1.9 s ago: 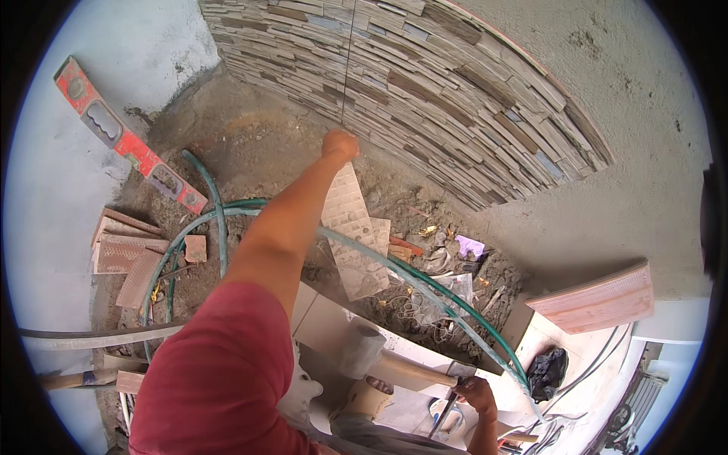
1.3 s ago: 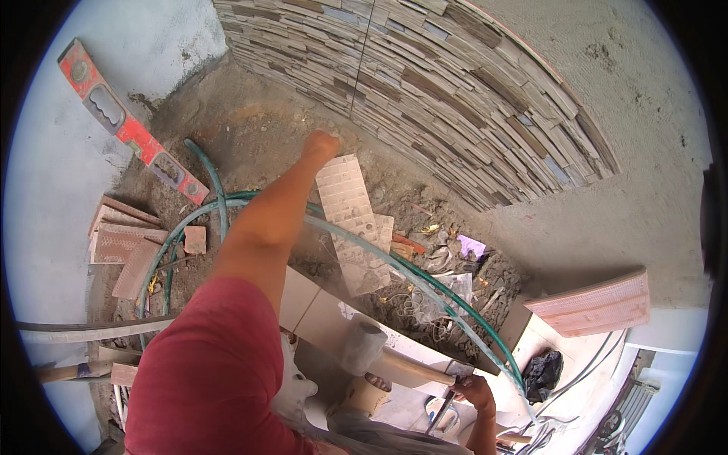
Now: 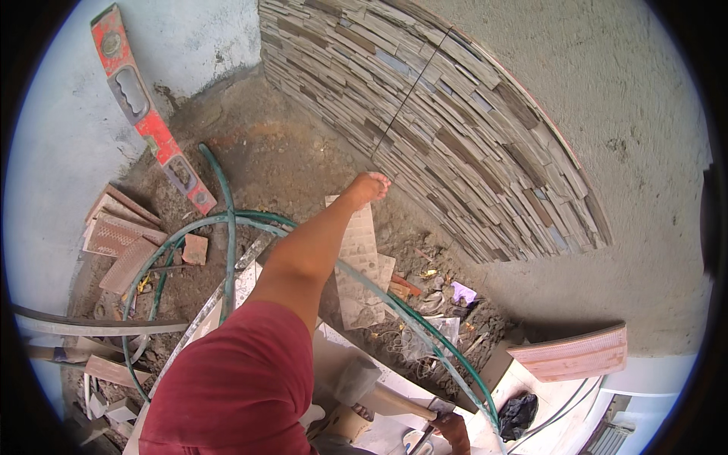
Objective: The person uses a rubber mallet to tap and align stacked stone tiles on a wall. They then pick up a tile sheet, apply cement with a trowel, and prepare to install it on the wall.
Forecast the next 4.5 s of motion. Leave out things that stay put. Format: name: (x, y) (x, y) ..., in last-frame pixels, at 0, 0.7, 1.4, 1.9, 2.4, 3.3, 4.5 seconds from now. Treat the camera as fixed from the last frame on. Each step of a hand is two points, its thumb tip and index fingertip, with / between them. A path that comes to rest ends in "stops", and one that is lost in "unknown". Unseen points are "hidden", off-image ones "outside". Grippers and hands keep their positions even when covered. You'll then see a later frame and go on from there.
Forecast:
small metal hammer: (430, 427) (497, 389) (411, 235) (406, 226) (414, 213) (406, 220) (473, 367)
left hand: (385, 186)/(387, 184) (385, 183)/(386, 183) (390, 186)/(390, 185) (392, 184)/(392, 185) (394, 184)/(392, 185) (387, 177)/(390, 180) (382, 181)/(371, 180)
right hand: (430, 421)/(437, 425) (493, 379)/(495, 377) (402, 239)/(406, 228) (397, 228)/(399, 215) (401, 223)/(407, 211) (393, 227)/(401, 220) (465, 378)/(473, 370)

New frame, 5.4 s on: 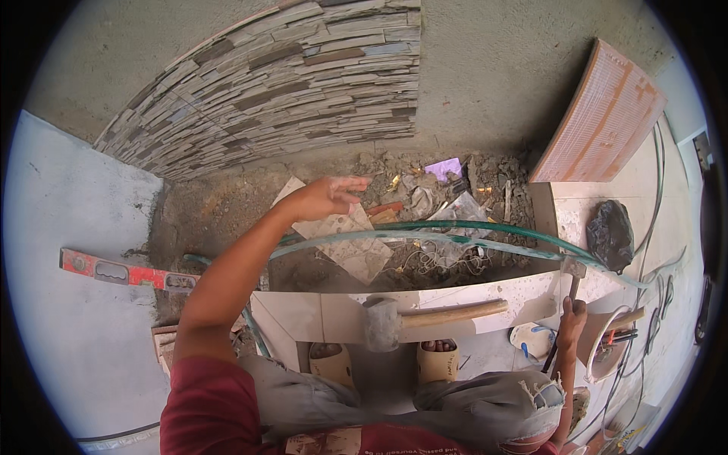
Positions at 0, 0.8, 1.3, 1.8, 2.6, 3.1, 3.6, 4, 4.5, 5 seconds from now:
small metal hammer: (570, 301) (564, 308) (554, 301) (546, 299) (546, 299) (546, 299) hidden hidden hidden hidden
left hand: (349, 210)/(365, 181) (280, 149)/(282, 116) unknown
right hand: (568, 299)/(568, 307) (568, 300)/(576, 304) (539, 363)/(545, 363) outside unknown

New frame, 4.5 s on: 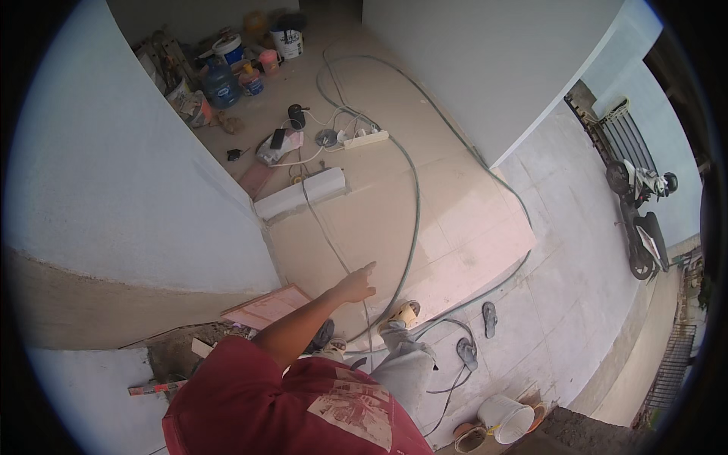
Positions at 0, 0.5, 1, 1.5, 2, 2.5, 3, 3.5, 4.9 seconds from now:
black cloth: hidden hidden hidden hidden (270, 62) (270, 62) (270, 62) (270, 62) (314, 86)
left hand: (372, 291)/(369, 263) (346, 258)/(322, 248) (356, 243)/(352, 247) (388, 102)/(369, 99) (371, 134)/(353, 147) (348, 90)/(338, 105) (317, 74)/(306, 86) (406, 54)/(398, 61) (355, 31)/(350, 37)
right hand: (424, 401)/(420, 402) (538, 301)/(535, 304) (509, 246)/(507, 253) (506, 157)/(505, 164) (466, 85)/(467, 91) (415, 50)/(419, 54) (335, 38)/(337, 39) (292, 65)/(291, 67) (339, 17)/(338, 22)

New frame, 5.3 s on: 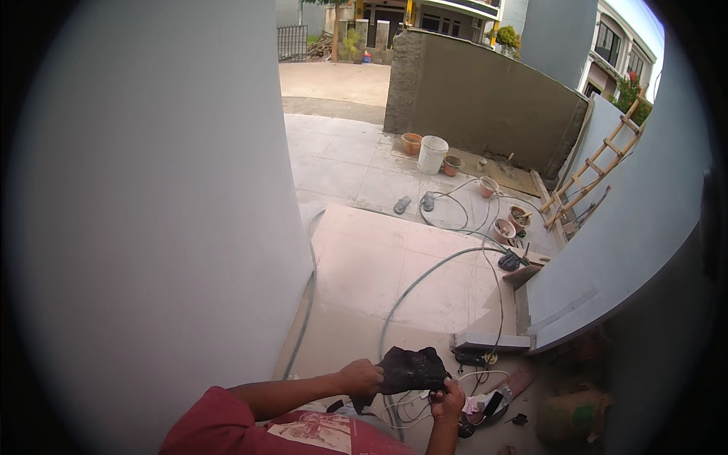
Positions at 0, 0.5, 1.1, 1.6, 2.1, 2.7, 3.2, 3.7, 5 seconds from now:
black cloth: (409, 371) (371, 321) (371, 271) (371, 231) (397, 198) (430, 198) (462, 225) (472, 276) (497, 241)
left hand: (381, 391)/(374, 386) (357, 277)/(348, 280) (373, 183)/(375, 189) (388, 144)/(385, 150) (377, 142)/(376, 141) (446, 138)/(448, 143) (453, 128)/(449, 127) (435, 157)/(433, 156) (482, 159)/(480, 160)
right hand: (448, 380)/(450, 379) (418, 280)/(421, 281) (377, 237)/(378, 234) (381, 193)/(382, 195) (413, 157)/(412, 162) (451, 135)/(449, 142) (487, 163)/(482, 169) (516, 204)/(509, 204) (533, 204)/(531, 201)

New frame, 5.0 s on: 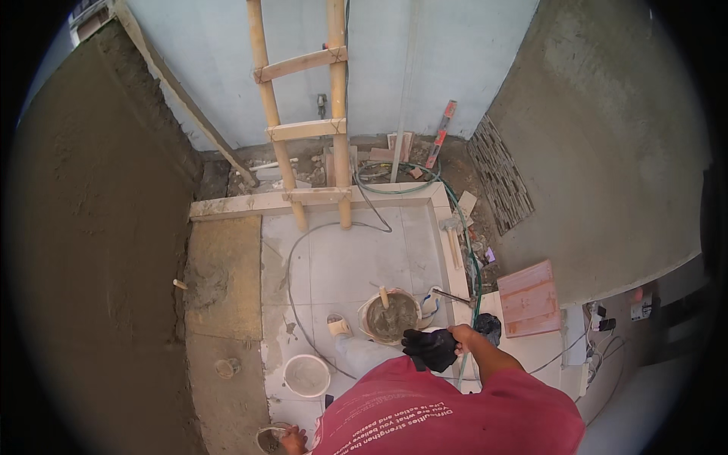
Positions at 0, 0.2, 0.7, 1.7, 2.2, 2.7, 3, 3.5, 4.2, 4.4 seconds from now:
black cloth: (429, 348) (417, 320) (422, 307) (421, 305) (453, 304) (463, 296) (473, 285) (459, 214) (419, 182) (430, 184)
left hand: (295, 426)/(295, 427) (238, 353)/(236, 353) (281, 228)/(279, 227) (353, 194)/(350, 195) (387, 196)/(388, 196) (402, 204)/(401, 205) (407, 189)/(404, 190) (437, 212)/(449, 212) (415, 168)/(412, 165) (426, 188)/(425, 185)
right hand: (447, 327)/(448, 336) (444, 311)/(443, 322) (446, 320)/(437, 325) (428, 332)/(425, 329) (453, 330)/(447, 328) (470, 322)/(465, 319) (477, 304)/(472, 302) (468, 216)/(461, 217) (413, 254)/(422, 276) (419, 262)/(432, 284)

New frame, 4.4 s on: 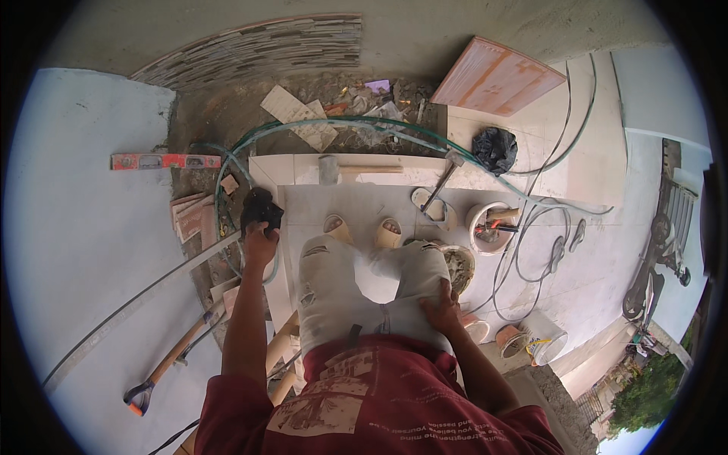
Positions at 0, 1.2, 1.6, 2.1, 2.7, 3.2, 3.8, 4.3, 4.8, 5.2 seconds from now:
stone-pattern tile with terracotta back: (496, 77) (496, 77) (496, 77) (493, 76) (496, 88) (502, 116) (492, 136) (481, 150) (474, 153) (473, 150)
left hand: (274, 231)/(264, 225) (311, 173)/(306, 166) (312, 169)/(307, 164) (316, 168)/(311, 163) (319, 166)/(313, 160) (321, 163)/(314, 158) (321, 162)/(315, 156) (315, 162)/(309, 156) (310, 161)/(303, 156) (319, 164)/(312, 160)
right hand: (421, 304)/(446, 277) (478, 127)/(484, 123) (512, 75)/(523, 66) (520, 68)/(524, 51) (532, 85)/(533, 76) (531, 130)/(522, 124) (521, 163)/(517, 158) (495, 184)/(494, 176) (484, 190)/(485, 179) (482, 196)/(486, 184)

